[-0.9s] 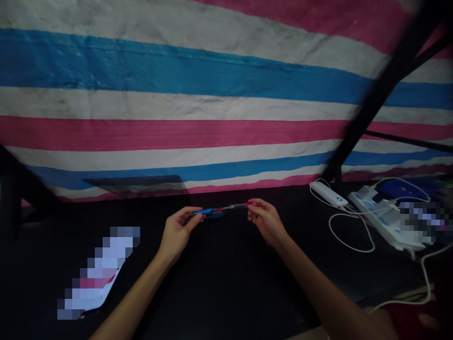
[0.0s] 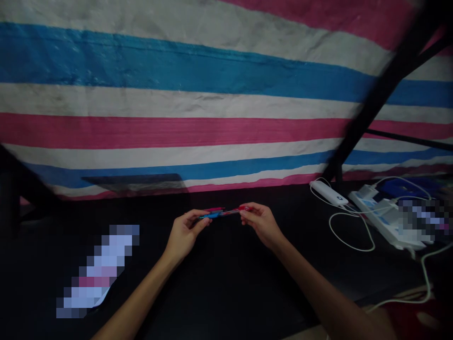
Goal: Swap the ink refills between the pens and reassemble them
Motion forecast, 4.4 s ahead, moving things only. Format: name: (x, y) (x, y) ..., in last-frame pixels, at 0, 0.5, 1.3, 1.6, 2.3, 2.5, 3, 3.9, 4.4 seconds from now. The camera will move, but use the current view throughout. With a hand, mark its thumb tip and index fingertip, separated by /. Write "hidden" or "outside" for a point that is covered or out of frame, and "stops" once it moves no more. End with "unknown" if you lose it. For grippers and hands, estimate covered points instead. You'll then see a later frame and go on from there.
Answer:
pen with blue grip and red top: (224, 213) (222, 213) (225, 216) (225, 217) (223, 218) (223, 219) (225, 217) (227, 220) (261, 220)
left hand: (210, 220)/(210, 213) (207, 218)/(207, 212) (209, 220)/(209, 214) (210, 221)/(210, 215) (208, 220)/(209, 213) (209, 220)/(209, 214) (208, 215)/(212, 227) (211, 222)/(210, 234) (226, 238)/(227, 241)
right hand: (242, 212)/(241, 208) (240, 212)/(240, 204) (238, 212)/(238, 214) (240, 212)/(237, 209) (234, 222)/(234, 221) (236, 217)/(236, 229) (237, 217)/(234, 213) (241, 214)/(238, 216) (264, 193)/(263, 202)

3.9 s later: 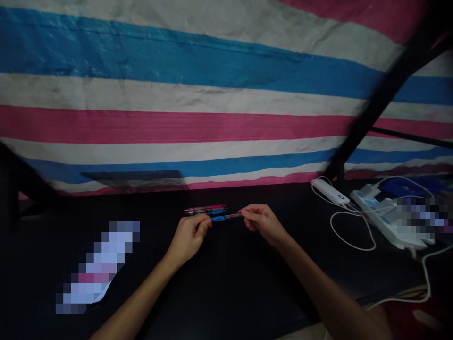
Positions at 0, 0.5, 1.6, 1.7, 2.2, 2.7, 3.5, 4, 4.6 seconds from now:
pen with blue grip and red top: (228, 217) (263, 218) (266, 223) (265, 222) (268, 216) (271, 219) (268, 220) stops
blue pen: (210, 213) (210, 213) (210, 213) (210, 213) (210, 213) (208, 217) (207, 220) (213, 223) (222, 210)
left hand: (212, 220)/(210, 231) (227, 236)/(228, 238) (216, 227)/(215, 232) (215, 227)/(214, 230) (206, 220)/(208, 214) (204, 221)/(206, 221) (205, 223)/(209, 219) (222, 227)/(218, 224) (207, 214)/(205, 209)
right hand: (243, 211)/(239, 214) (266, 191)/(265, 200) (273, 196)/(276, 207) (273, 195)/(275, 206) (270, 194)/(264, 194) (264, 209)/(265, 209) (259, 203)/(257, 203) (226, 234)/(224, 230) (238, 213)/(235, 213)

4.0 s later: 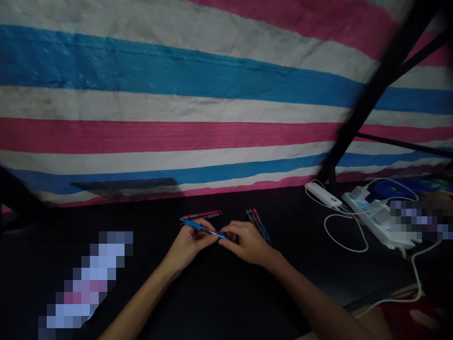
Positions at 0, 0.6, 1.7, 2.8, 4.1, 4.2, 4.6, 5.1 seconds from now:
blue pen: (208, 231) (216, 218) (210, 237) (218, 221) (218, 221) (217, 221) (220, 218) (221, 214)
left hand: (217, 235)/(213, 232) (203, 223)/(200, 217) (205, 231)/(198, 239) (198, 220)/(199, 231) (204, 224)/(203, 219) (204, 224)/(202, 219) (204, 223)/(204, 221) (201, 221)/(200, 216)
right hand: (221, 242)/(220, 238) (234, 220)/(231, 220) (223, 236)/(224, 246) (234, 220)/(231, 216) (232, 223)/(233, 217) (233, 221)/(232, 217) (236, 220)/(238, 214) (244, 210)/(245, 207)

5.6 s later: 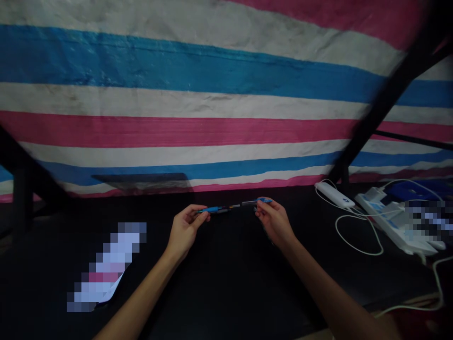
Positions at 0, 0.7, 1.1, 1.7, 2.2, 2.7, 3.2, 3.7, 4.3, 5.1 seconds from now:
blue pen: (232, 207) (233, 212) (233, 211) (234, 207) (234, 208) (233, 215) (230, 213) (231, 215) stops
left hand: (209, 214)/(207, 208) (218, 221)/(215, 216) (217, 219)/(214, 215) (212, 217)/(211, 212) (213, 217)/(211, 212) (219, 222)/(216, 218) stops
right hand: (259, 202)/(260, 201) (248, 210)/(249, 207) (250, 209)/(251, 205) (259, 202)/(260, 201) (259, 203)/(260, 201) (245, 213)/(245, 213) (242, 221)/(242, 205) (243, 217)/(243, 210) (244, 217)/(243, 211) (243, 214)/(244, 223)

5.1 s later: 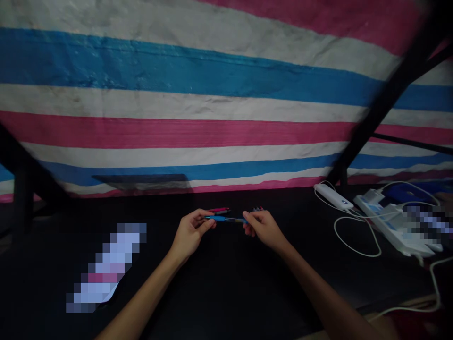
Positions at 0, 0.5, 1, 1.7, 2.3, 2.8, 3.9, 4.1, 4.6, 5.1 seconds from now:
blue pen: (230, 219) (231, 217) (233, 216) (244, 215) (271, 228) (274, 224) (280, 220) (277, 223) stops
left hand: (216, 221)/(214, 216) (211, 214)/(215, 228) (213, 219)/(211, 232) (228, 233)/(226, 243) (208, 222)/(210, 217) (205, 222)/(205, 218) (199, 224)/(206, 223) (199, 223)/(206, 223) (200, 221)/(207, 222) (213, 221)/(214, 216)
right hand: (243, 215)/(244, 225) (244, 219)/(244, 214) (246, 216)/(245, 214) (255, 204)/(253, 208) (275, 199)/(278, 212) (283, 194)/(282, 209) (274, 206)/(274, 206) (270, 209)/(271, 208) (272, 212)/(267, 210) (268, 206)/(264, 207)

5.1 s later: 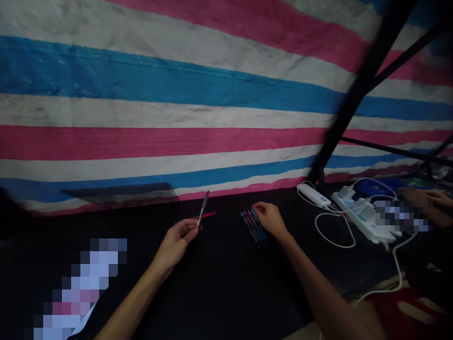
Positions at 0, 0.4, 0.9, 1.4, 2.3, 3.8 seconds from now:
gray and black pen: (201, 215) (204, 232) (211, 224) (211, 232) (209, 243) (217, 225)
left hand: (200, 229)/(201, 224) (214, 237)/(213, 231) (204, 229)/(203, 221) (206, 238)/(207, 236) (204, 249)/(196, 261) (200, 227)/(200, 220)
right hand: (254, 209)/(251, 210) (219, 243)/(215, 235) (228, 226)/(224, 223) (226, 229)/(224, 231) (222, 243)/(213, 242) (232, 218)/(231, 230)

